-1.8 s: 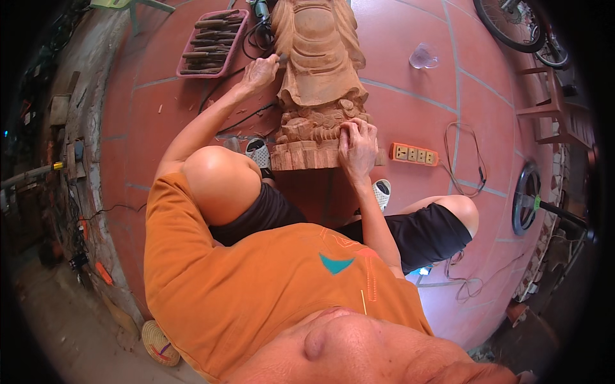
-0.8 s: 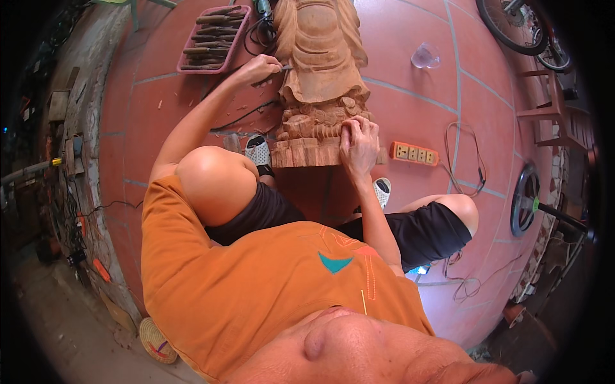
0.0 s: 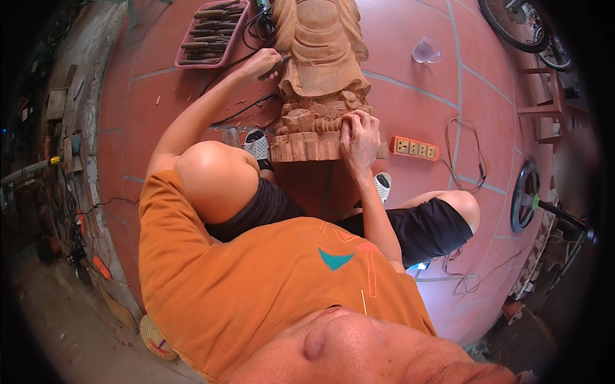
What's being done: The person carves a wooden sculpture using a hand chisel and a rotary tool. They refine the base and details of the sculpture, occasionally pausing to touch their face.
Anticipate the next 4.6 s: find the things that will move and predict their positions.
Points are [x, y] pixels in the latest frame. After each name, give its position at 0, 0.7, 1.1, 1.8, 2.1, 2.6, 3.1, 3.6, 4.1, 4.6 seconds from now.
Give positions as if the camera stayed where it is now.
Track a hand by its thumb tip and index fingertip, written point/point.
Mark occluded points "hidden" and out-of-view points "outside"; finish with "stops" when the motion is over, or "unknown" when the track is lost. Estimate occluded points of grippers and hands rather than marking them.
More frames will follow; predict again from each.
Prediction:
wooden-handled hand chisel: [279, 60] [272, 74] [271, 73] [277, 45] [278, 43] [273, 49] [272, 51] [272, 50] [272, 50] [273, 56]
left hand: [279, 57]/[281, 61] [280, 66]/[280, 71] [279, 69]/[276, 74] [289, 46]/[288, 45] [296, 44]/[289, 47] [287, 48]/[284, 49] [285, 52]/[283, 52] [285, 50]/[283, 52] [286, 51]/[285, 53] [289, 57]/[287, 58]

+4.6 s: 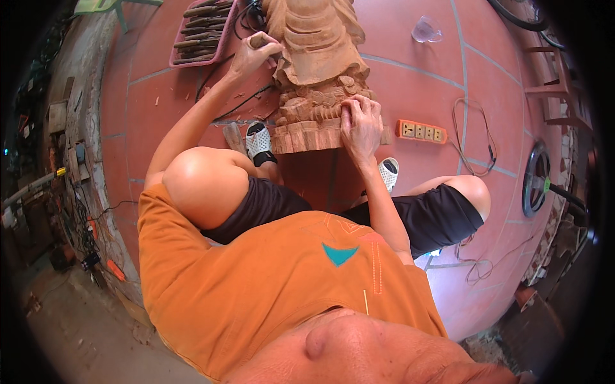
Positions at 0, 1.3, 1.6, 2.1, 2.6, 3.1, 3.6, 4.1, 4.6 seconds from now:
left hand: [281, 46]/[279, 47] [277, 43]/[276, 45] [274, 42]/[273, 43] [273, 41]/[273, 43] [274, 40]/[276, 41] [279, 46]/[280, 49] [267, 36]/[267, 35] [260, 40]/[262, 40] [262, 40]/[263, 40]

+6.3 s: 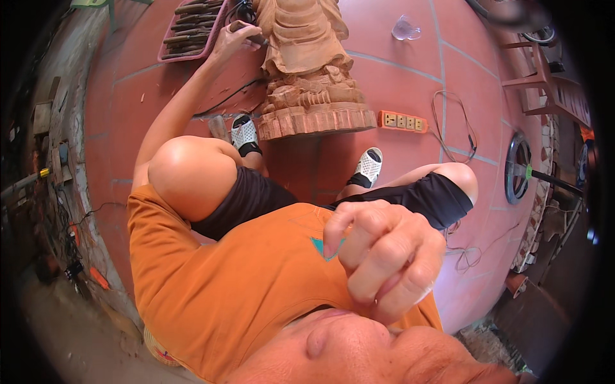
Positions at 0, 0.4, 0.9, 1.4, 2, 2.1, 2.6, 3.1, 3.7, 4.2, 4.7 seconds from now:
thin wooden toothpick: hidden hidden hidden hidden [379, 301] [379, 298] [375, 296] [371, 295] [369, 280] [478, 256] hidden
right hand: [371, 314]/[373, 314] [383, 282]/[384, 280] [382, 283]/[391, 287] [375, 275]/[382, 288] [382, 254]/[386, 265] [382, 240]/[387, 256] [366, 278]/[380, 288] [369, 238]/[376, 253] [380, 242]/[368, 240] [468, 221]/[456, 225] [465, 289]/[479, 302]

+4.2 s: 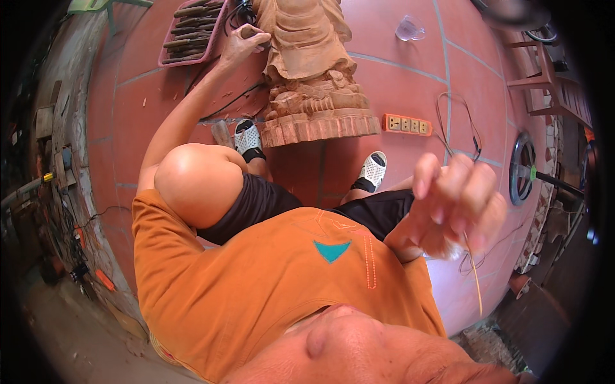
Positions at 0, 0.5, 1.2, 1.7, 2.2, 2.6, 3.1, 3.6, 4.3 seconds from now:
wooden-handled hand chisel: [256, 38] [251, 40] [257, 32] [243, 45] [246, 50] [248, 48] [244, 49] [240, 49] [250, 62]
left hand: [267, 34]/[264, 36] [263, 36]/[261, 36] [268, 27]/[263, 28] [256, 42]/[252, 41] [255, 45]/[252, 46] [246, 42]/[247, 42] [244, 45]/[245, 45] [243, 44]/[244, 44] [251, 56]/[251, 56]
right hand: [466, 255]/[455, 256] [454, 324]/[466, 337] [366, 86]/[367, 82] [354, 93]/[355, 90] [355, 94]/[355, 91] [355, 94]/[356, 92] [356, 94]/[356, 92] stops

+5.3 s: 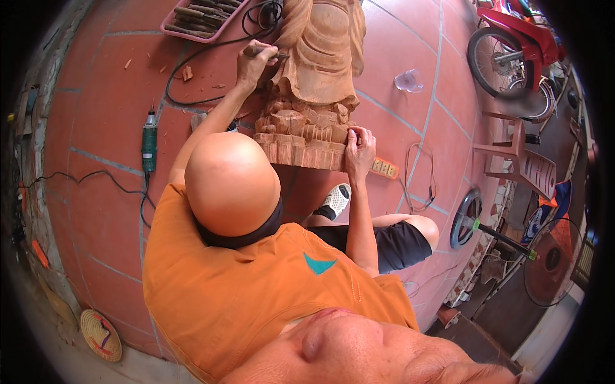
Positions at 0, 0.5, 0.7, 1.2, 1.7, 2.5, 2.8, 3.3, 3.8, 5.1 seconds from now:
wooden-handled hand chisel: [265, 53] [271, 49] [269, 60] [258, 63] [264, 59] [264, 53] [264, 59] [263, 62] [288, 61] [323, 58]
left hand: [274, 48]/[272, 49] [283, 44]/[280, 47] [280, 57]/[277, 59] [266, 56]/[263, 59] [275, 58]/[272, 60] [278, 51]/[274, 54] [276, 58]/[270, 61] [283, 61]/[276, 61] [304, 72]/[296, 69] [352, 80]/[332, 70]

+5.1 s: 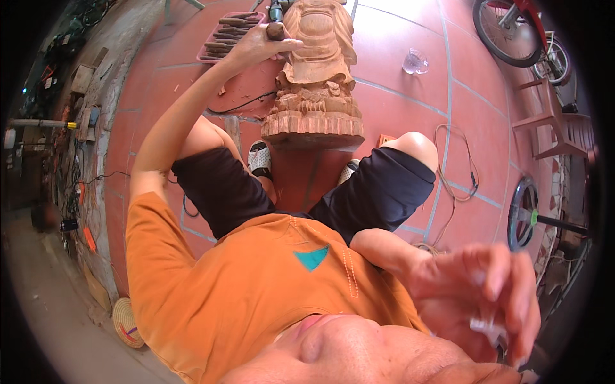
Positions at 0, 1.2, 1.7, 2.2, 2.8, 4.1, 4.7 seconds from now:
wooden-handled hand chisel: [278, 36] [282, 56] [286, 54] [283, 61] [285, 60] [281, 61] [286, 94]
thin wooden toothpick: hidden hidden hidden [260, 249] [257, 288] hidden [272, 282]
left hand: [303, 43]/[292, 44] [297, 57]/[290, 58] [299, 55]/[290, 56] [298, 57]/[289, 58] [296, 59]/[289, 60] [296, 60]/[292, 61] [298, 92]/[295, 91]
right hand: [502, 362]/[526, 352] [487, 348]/[486, 341] [466, 114]/[471, 114] [253, 232]/[253, 228] [264, 284]/[253, 283] [268, 301]/[259, 293] [291, 287]/[262, 283]

